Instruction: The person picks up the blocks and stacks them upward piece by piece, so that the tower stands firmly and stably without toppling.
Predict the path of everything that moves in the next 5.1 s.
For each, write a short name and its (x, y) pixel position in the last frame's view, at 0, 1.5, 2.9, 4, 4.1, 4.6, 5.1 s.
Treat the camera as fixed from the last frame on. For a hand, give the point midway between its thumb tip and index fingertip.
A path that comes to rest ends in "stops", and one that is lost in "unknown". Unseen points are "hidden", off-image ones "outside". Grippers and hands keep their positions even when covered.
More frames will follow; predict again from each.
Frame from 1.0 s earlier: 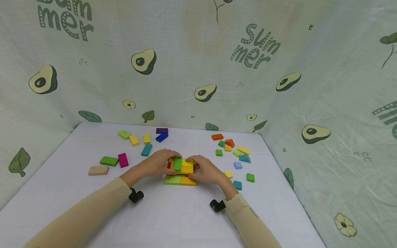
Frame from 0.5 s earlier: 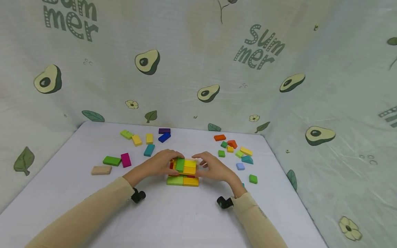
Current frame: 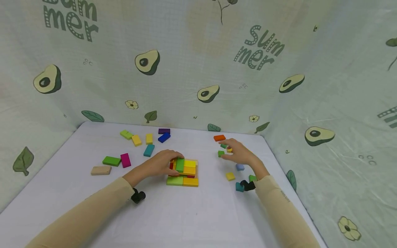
yellow rectangular block: hidden (245, 151) (217, 149) (189, 165) stops
right hand: (222, 151) (246, 154) (216, 151) (188, 168) stops

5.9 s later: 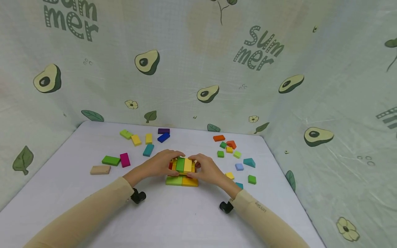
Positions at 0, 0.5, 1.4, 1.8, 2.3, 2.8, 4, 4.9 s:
teal rectangular block: (148, 150) (148, 150) (150, 151) (164, 149) (181, 157) (185, 159) stops
left hand: (182, 167) (162, 153) (148, 152) (164, 151) (180, 159) (184, 160) (183, 161) (150, 144)

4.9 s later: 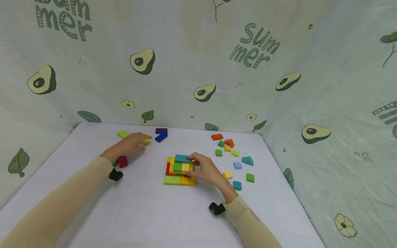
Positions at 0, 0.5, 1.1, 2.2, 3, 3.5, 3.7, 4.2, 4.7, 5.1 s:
yellow rectangular block: (146, 141) (146, 141) (147, 146) (158, 155) (181, 164) stops
left hand: (147, 144) (147, 144) (147, 148) (155, 158) (179, 168) (180, 168) (180, 168) (160, 161) (128, 165) (124, 166)

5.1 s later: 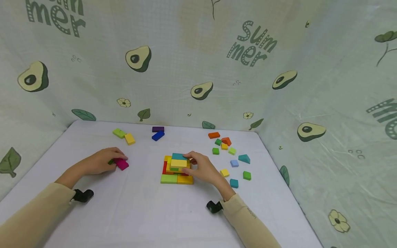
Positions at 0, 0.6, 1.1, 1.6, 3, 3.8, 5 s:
magenta rectangular block: (122, 163) (141, 155) (168, 153) (177, 156) stops
green rectangular block: (111, 162) (111, 162) (111, 162) (111, 162) (111, 162) (104, 163) (145, 155)
left hand: (120, 165) (138, 158) (167, 156) (176, 158) (155, 150) (112, 167) (145, 157)

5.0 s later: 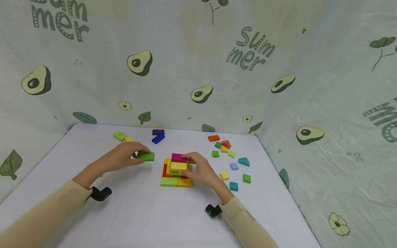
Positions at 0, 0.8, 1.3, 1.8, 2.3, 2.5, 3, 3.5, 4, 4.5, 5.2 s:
green rectangular block: (146, 156) (175, 163) (177, 163) stops
dark blue rectangular block: (158, 138) (158, 138) (158, 138) (158, 138) (158, 138) (158, 138) (158, 138) (158, 137) (157, 141) (160, 141) (172, 153)
left hand: (145, 159) (176, 166) (178, 168) (179, 168) (178, 163) (171, 151) (159, 138) (158, 138) (155, 142) (158, 142) (171, 155)

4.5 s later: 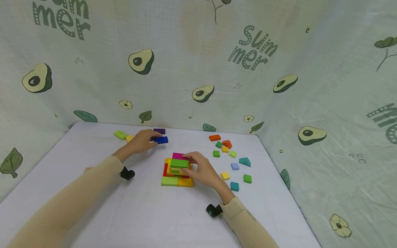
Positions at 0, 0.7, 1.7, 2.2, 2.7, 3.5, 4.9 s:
dark blue rectangular block: (161, 140) (173, 152) (180, 155) stops
yellow rectangular block: (130, 138) (130, 138) (130, 138) (130, 138) (130, 138) (132, 143) (155, 153)
left hand: (159, 141) (172, 154) (177, 156) (178, 155) (170, 151) (134, 145) (154, 157)

